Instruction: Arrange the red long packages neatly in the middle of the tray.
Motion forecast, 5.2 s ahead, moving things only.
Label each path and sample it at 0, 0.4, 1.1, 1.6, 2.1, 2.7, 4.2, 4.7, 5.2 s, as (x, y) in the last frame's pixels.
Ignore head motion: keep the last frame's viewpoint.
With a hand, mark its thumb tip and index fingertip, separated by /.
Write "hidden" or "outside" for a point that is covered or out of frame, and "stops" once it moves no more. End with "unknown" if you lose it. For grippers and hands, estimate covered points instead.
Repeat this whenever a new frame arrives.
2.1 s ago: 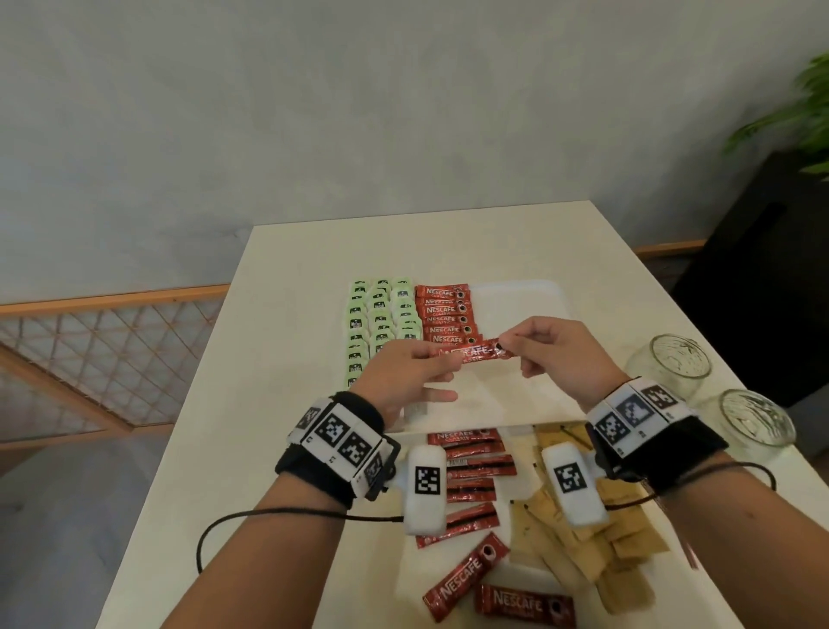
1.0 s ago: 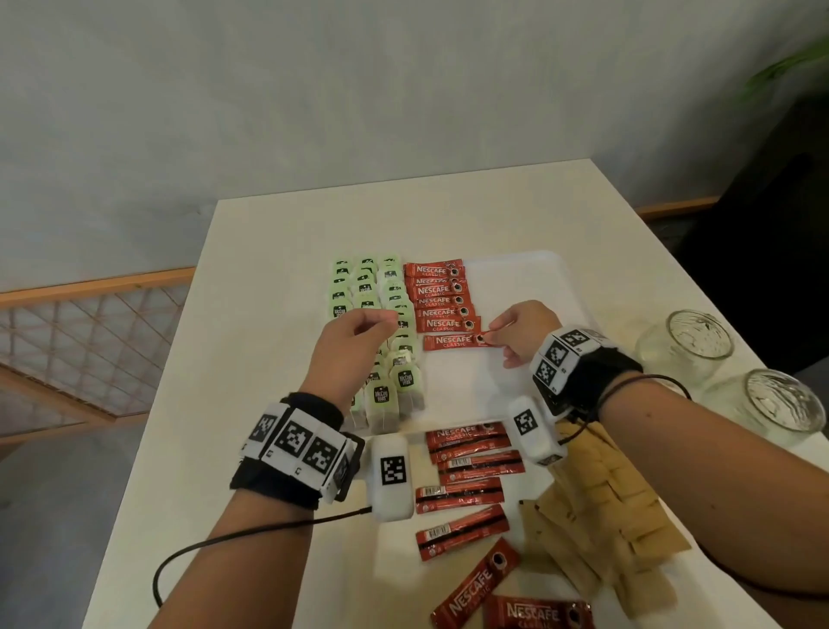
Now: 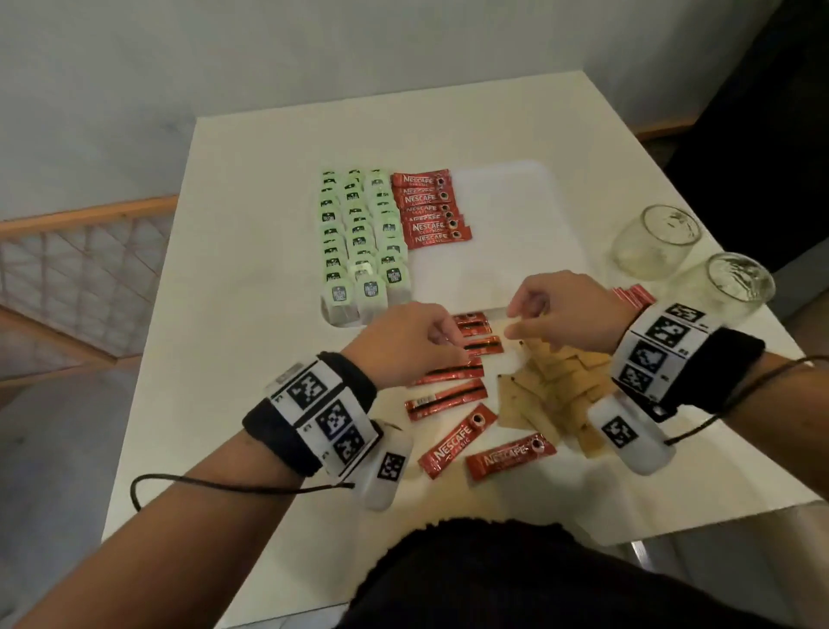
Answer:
red Nescafe stick packet: (510, 457) (505, 456) (512, 456) (522, 406) (508, 306) (476, 270) (439, 238) (436, 220) (436, 220)
red Nescafe stick packet: (457, 440) (466, 432) (443, 419) (424, 409) (453, 306) (450, 269) (386, 211) (427, 239) (441, 234)
red Nescafe stick packet: (446, 398) (446, 398) (451, 402) (445, 352) (437, 289) (435, 260) (361, 223) (400, 238) (405, 241)
left hand: (471, 349)/(461, 343) (485, 441)/(476, 404) (456, 420)/(440, 380) (449, 363)/(452, 354) (488, 307)/(479, 316) (477, 262)/(478, 279) (396, 227)/(389, 233) (436, 260)/(426, 233) (444, 243)/(443, 261)
right hand: (502, 330)/(512, 316) (512, 471)/(514, 441) (524, 466)/(536, 452) (540, 421)/(555, 410) (523, 322)/(541, 312) (477, 270)/(487, 287) (460, 231)/(484, 225) (458, 237)/(457, 225) (445, 246)/(448, 243)

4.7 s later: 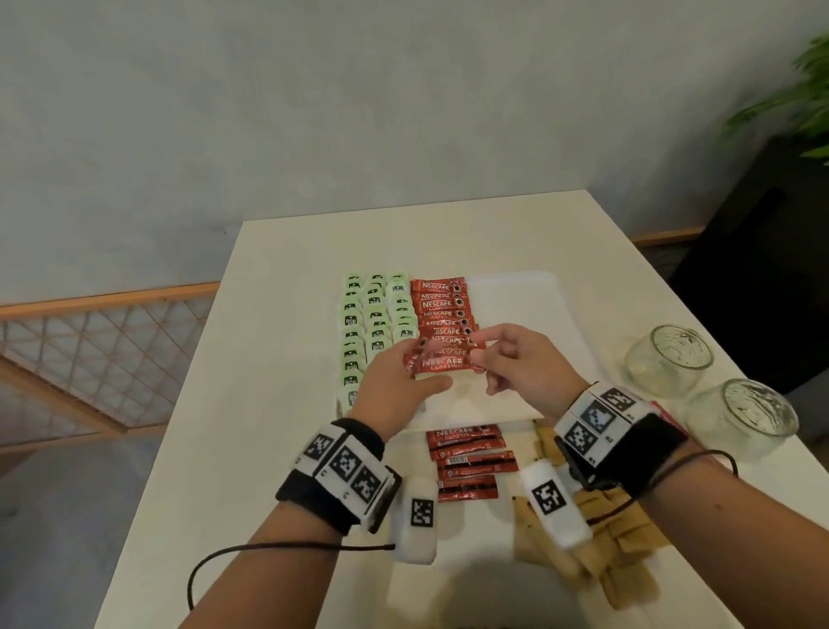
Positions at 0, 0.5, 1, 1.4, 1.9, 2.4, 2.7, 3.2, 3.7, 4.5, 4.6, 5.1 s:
red Nescafe stick packet: (443, 362) (455, 361) (458, 360) (476, 376) (455, 362) stops
red Nescafe stick packet: (417, 353) (424, 361) (416, 355) (383, 317) (388, 326) (401, 338) (449, 366) (462, 363) (465, 365) (454, 365) (454, 369) (464, 387)
left hand: (451, 376)/(442, 348) (459, 363)/(458, 377) (442, 352)/(446, 366) (383, 318)/(388, 328) (390, 338)/(390, 343) (415, 341)/(415, 351) (468, 376)/(461, 364) (458, 356)/(458, 358) (426, 338)/(433, 337) (408, 336)/(417, 334) (412, 343)/(418, 339) (467, 473)/(468, 437)
right hand: (473, 355)/(471, 342) (461, 367)/(463, 362) (488, 358)/(479, 356) (502, 373)/(500, 370) (477, 361)/(492, 341) (477, 339)/(495, 334) (463, 348)/(461, 352) (477, 351)/(477, 350) (498, 351)/(493, 353) (482, 362)/(499, 348) (483, 363)/(500, 349) (490, 469)/(478, 448)

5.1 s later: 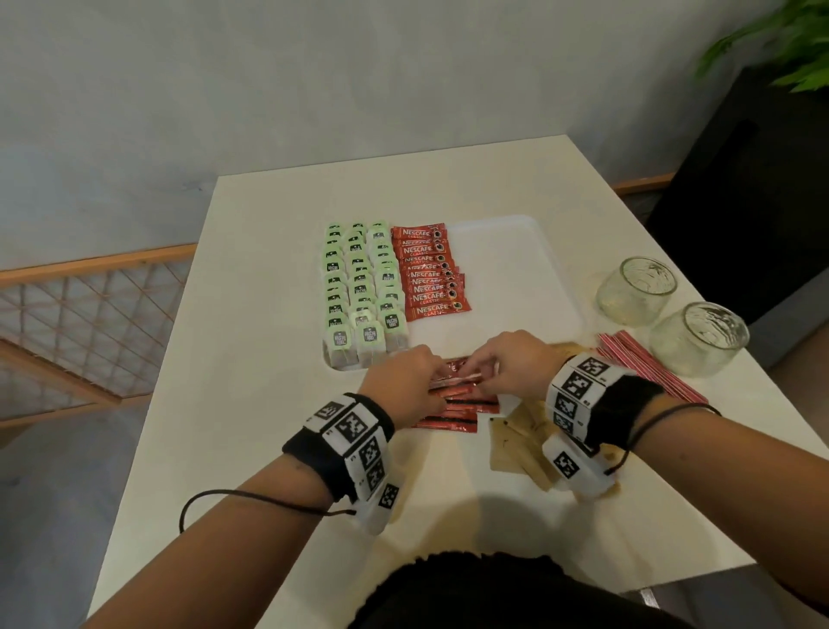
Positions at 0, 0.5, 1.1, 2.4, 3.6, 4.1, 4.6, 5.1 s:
red Nescafe stick packet: (457, 370) (477, 398) (484, 385) (484, 337) (458, 268) (450, 324) (441, 319) (442, 317)
red Nescafe stick packet: (453, 388) hidden hidden (451, 317) (420, 251) (373, 267) (370, 259) (431, 275)
red Nescafe stick packet: (466, 406) hidden hidden hidden (411, 253) (385, 254) (362, 255) (386, 264)
red Nescafe stick packet: (443, 421) (465, 416) (434, 454) hidden (412, 343) (375, 332) (363, 326) hidden
left hand: (448, 398)/(449, 368) (476, 432)/(463, 373) (460, 394)/(456, 385) (455, 328)/(462, 337) (455, 273)/(431, 288) (378, 263)/(393, 276) (377, 263)/(388, 264) (442, 296)/(437, 296)
right hand: (469, 393)/(458, 377) (481, 420)/(478, 397) (481, 413)/(486, 392) (494, 320)/(502, 321) (462, 270)/(472, 281) (478, 311)/(483, 318) (465, 315)/(481, 302) (461, 255)/(455, 282)

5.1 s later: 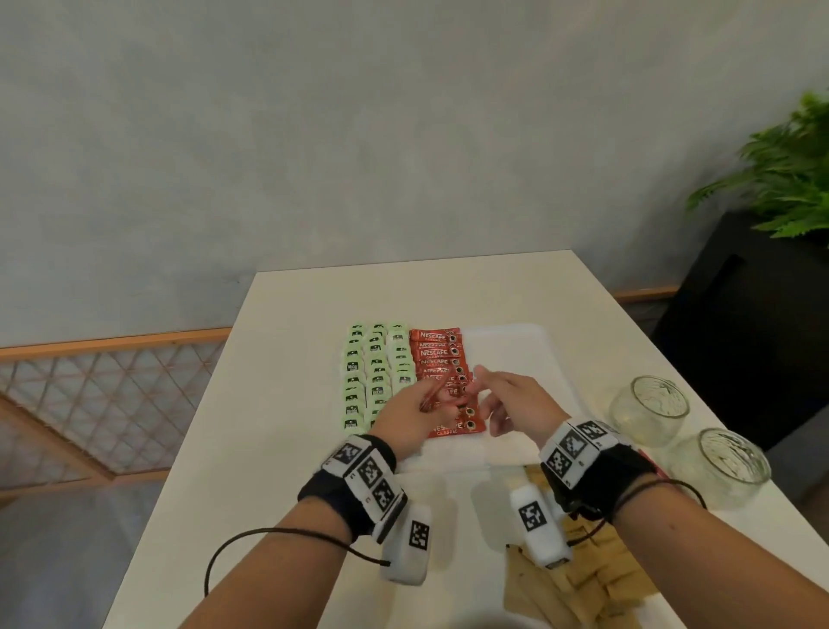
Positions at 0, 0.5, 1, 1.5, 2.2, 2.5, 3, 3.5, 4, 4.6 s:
red Nescafe stick packet: (448, 393) (486, 407) (486, 413) (467, 442) (451, 433) (459, 437) stops
red Nescafe stick packet: (403, 370) (427, 382) (437, 384) (403, 365) (390, 367) (458, 409) (478, 406) (469, 405) (466, 458) (455, 444)
red Nescafe stick packet: hidden hidden hidden hidden (383, 434) hidden hidden hidden (412, 400) (430, 401)
left hand: (457, 408)/(452, 407) (454, 400)/(454, 400) (460, 402)/(464, 398) (410, 364)/(423, 378) (401, 383)/(411, 386) (463, 422)/(472, 445) (460, 398)/(456, 398) (457, 402)/(451, 398) (409, 378)/(418, 378) (436, 411)/(422, 409)
right hand: (476, 369)/(469, 394) (498, 404)/(502, 379) (487, 404)/(491, 402) (494, 429)/(495, 431) (478, 426)/(495, 419) (470, 376)/(467, 395) (500, 409)/(505, 400) (492, 398)/(492, 401) (486, 449)/(496, 444) (476, 406)/(496, 418)

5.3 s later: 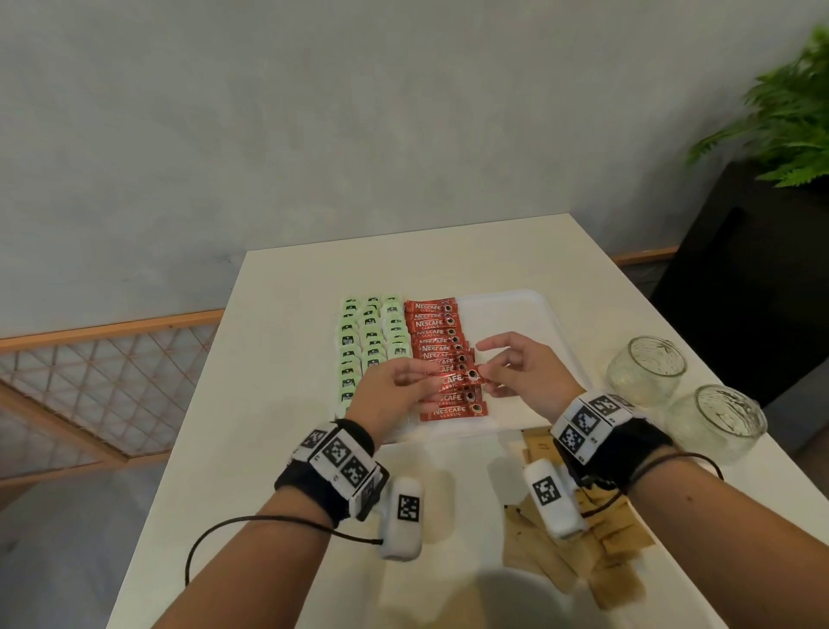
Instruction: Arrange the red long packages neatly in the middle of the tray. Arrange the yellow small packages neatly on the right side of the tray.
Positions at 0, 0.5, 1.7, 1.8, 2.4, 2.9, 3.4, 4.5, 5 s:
red Nescafe stick packet: (452, 380) (455, 394) (461, 425) stops
bunch of yellow-brown sachets: (544, 447) (544, 447) (544, 447) (544, 447) (544, 447) (556, 456) (542, 472) (539, 472) (553, 438)
left hand: (440, 384)/(439, 370) (453, 396)/(441, 381) (479, 410)/(477, 402) (504, 425)/(502, 413) (591, 483)/(545, 435) (576, 485)/(557, 437) (555, 508)/(543, 458) (534, 508)/(525, 464) (563, 487)/(553, 449)
right hand: (479, 370)/(478, 350) (479, 391)/(477, 391) (532, 396)/(535, 382) (575, 401)/(577, 387) (611, 477)/(634, 483) (590, 477)/(589, 439) (584, 510)/(571, 473) (576, 531)/(569, 478) (567, 476)/(563, 442)

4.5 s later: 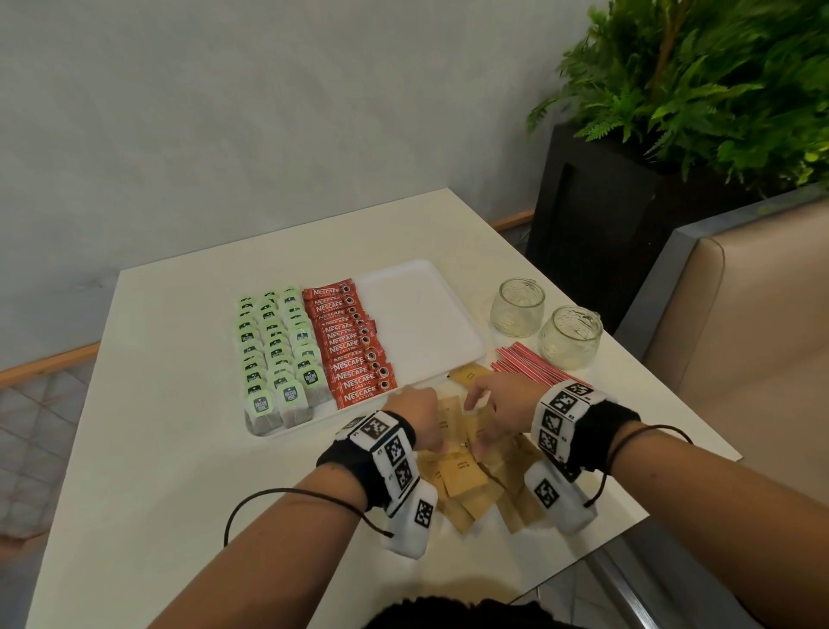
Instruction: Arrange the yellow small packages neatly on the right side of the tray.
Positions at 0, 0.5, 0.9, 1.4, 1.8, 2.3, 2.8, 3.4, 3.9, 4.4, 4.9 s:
bunch of yellow-brown sachets: (456, 420) (461, 386) (449, 383) (430, 379) (400, 345) (349, 319) (331, 335) (344, 332) (354, 326) (364, 331) (359, 316)
yellow-brown sachet: hidden hidden hidden (461, 349) (431, 347) (402, 303) (375, 291) (365, 284) stops
yellow-brown sachet: hidden hidden hidden hidden hidden hidden hidden (343, 300) (365, 296) (404, 311) (384, 285)
left hand: (442, 443)/(432, 410) (458, 416)/(446, 387) (470, 402)/(485, 380) (450, 370)/(459, 369) (422, 334)/(424, 334) (366, 293)/(367, 295) (341, 291)/(344, 296) (332, 290)/(342, 293) (364, 296)/(367, 294) (378, 297)/(381, 298) (371, 281)/(372, 284)
right hand: (477, 451)/(468, 410) (458, 404)/(453, 379) (451, 389)/(451, 372) (447, 348)/(458, 362) (437, 341)/(444, 335) (413, 297)/(414, 303) (384, 287)/(393, 288) (375, 275)/(377, 282) (371, 302)/(379, 294) (391, 298)/(385, 280) (388, 286)/(398, 287)

